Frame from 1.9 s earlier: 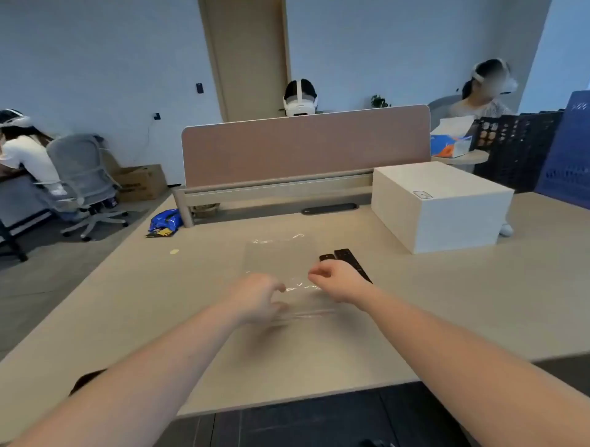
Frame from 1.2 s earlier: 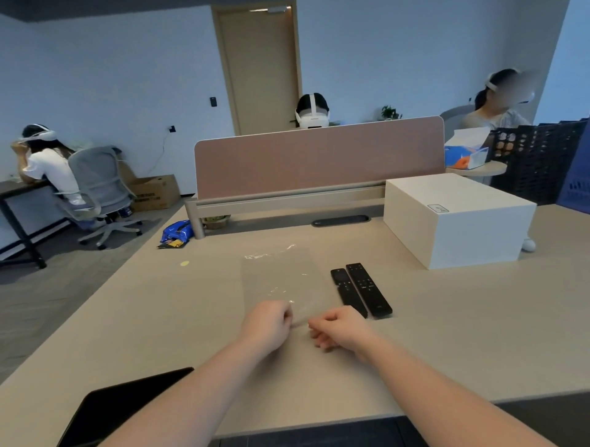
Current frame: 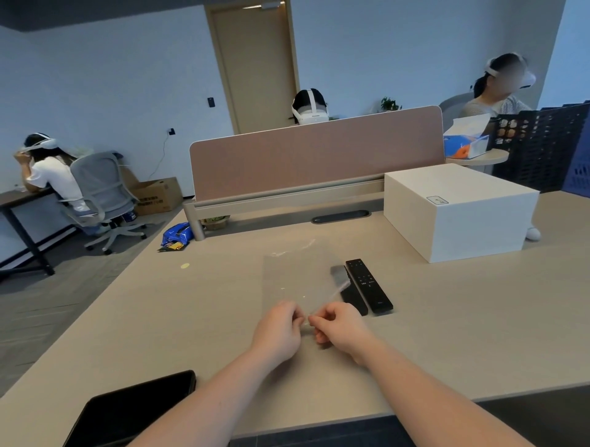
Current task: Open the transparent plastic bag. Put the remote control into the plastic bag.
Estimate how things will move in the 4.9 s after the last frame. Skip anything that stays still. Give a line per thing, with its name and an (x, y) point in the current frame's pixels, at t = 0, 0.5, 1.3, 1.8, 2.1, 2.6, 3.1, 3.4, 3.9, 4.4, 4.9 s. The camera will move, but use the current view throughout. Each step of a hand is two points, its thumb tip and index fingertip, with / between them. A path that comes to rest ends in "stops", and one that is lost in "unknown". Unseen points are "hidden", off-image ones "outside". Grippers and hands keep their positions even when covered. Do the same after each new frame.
transparent zip plastic bag: (301, 278) (292, 278) (292, 288) (277, 289) (278, 289) (276, 287) (273, 278) (297, 280) (296, 284) (300, 284) (300, 290)
shorter black remote control: (349, 289) (349, 289) (349, 289) (349, 289) (338, 292) (286, 261) (282, 303) (292, 299) (283, 282) stops
left hand: (298, 316)/(301, 321) (269, 281)/(277, 279) (255, 306)/(267, 298) (251, 314)/(264, 305) (253, 322)/(269, 311) (251, 305)/(260, 291) (242, 280)/(254, 268) (277, 292)/(292, 289) (276, 303)/(284, 295) (278, 300)/(286, 298) (276, 307)/(279, 311)
right hand: (310, 318)/(313, 324) (318, 317)/(317, 325) (335, 303)/(341, 319) (343, 311)/(352, 310) (360, 306)/(356, 304) (313, 270)/(316, 254) (304, 308)/(302, 303) (294, 303)/(294, 307) (288, 305)/(291, 304) (301, 309)/(284, 305) (371, 297)/(381, 280)

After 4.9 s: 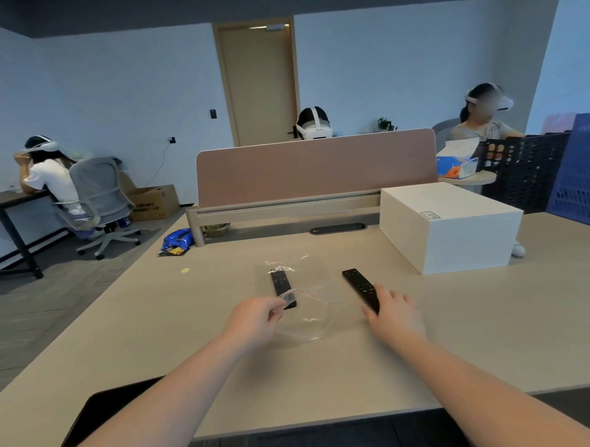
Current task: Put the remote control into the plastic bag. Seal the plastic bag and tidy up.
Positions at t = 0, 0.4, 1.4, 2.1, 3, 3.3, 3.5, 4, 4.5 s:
longer black remote control: (367, 292) (363, 292) (320, 305) (313, 307) (298, 281) stops
left hand: (278, 311)/(280, 315) (279, 308)/(286, 308) (273, 304)/(274, 294) (277, 308)/(288, 297) (286, 321)/(293, 289) (269, 328)/(271, 331) (258, 344)/(253, 347) (251, 348)/(252, 345) (269, 326)/(263, 332)
right hand: (368, 305)/(377, 289) (375, 308)/(376, 301) (352, 326)/(348, 300) (323, 320)/(322, 315) (309, 310)/(305, 313) (355, 304)/(340, 289) (356, 321)/(328, 296) (312, 326)/(305, 312) (284, 328)/(289, 327)

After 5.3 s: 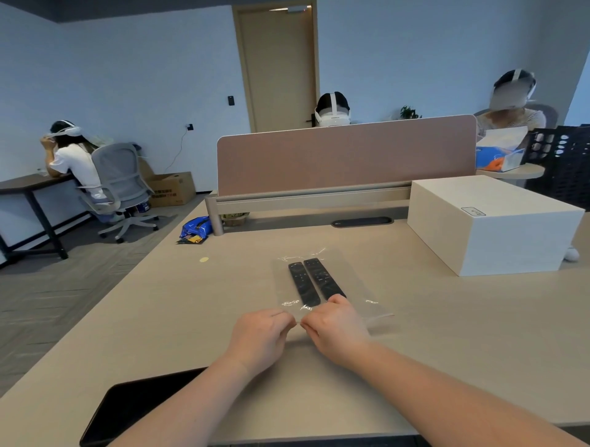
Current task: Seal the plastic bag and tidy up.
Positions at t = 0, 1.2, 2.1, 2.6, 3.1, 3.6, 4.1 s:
transparent zip plastic bag: (324, 288) (321, 288) (323, 300) (323, 299) (357, 278) (390, 259) (394, 255)
shorter black remote control: (304, 284) (304, 284) (304, 284) (303, 285) (339, 268) (374, 249) (380, 245)
longer black remote control: (325, 280) (325, 280) (325, 280) (325, 283) (360, 265) (393, 247) (398, 242)
left hand: (289, 324)/(288, 329) (272, 348)/(277, 337) (278, 304)/(272, 300) (296, 293)/(289, 288) (336, 271)/(331, 273) (371, 252)/(365, 257) (375, 250)/(370, 254)
right hand: (316, 339)/(320, 342) (406, 348)/(401, 339) (391, 304)/(380, 295) (351, 284)/(353, 269) (389, 267)/(379, 257) (428, 249)/(418, 243) (428, 245)/(423, 240)

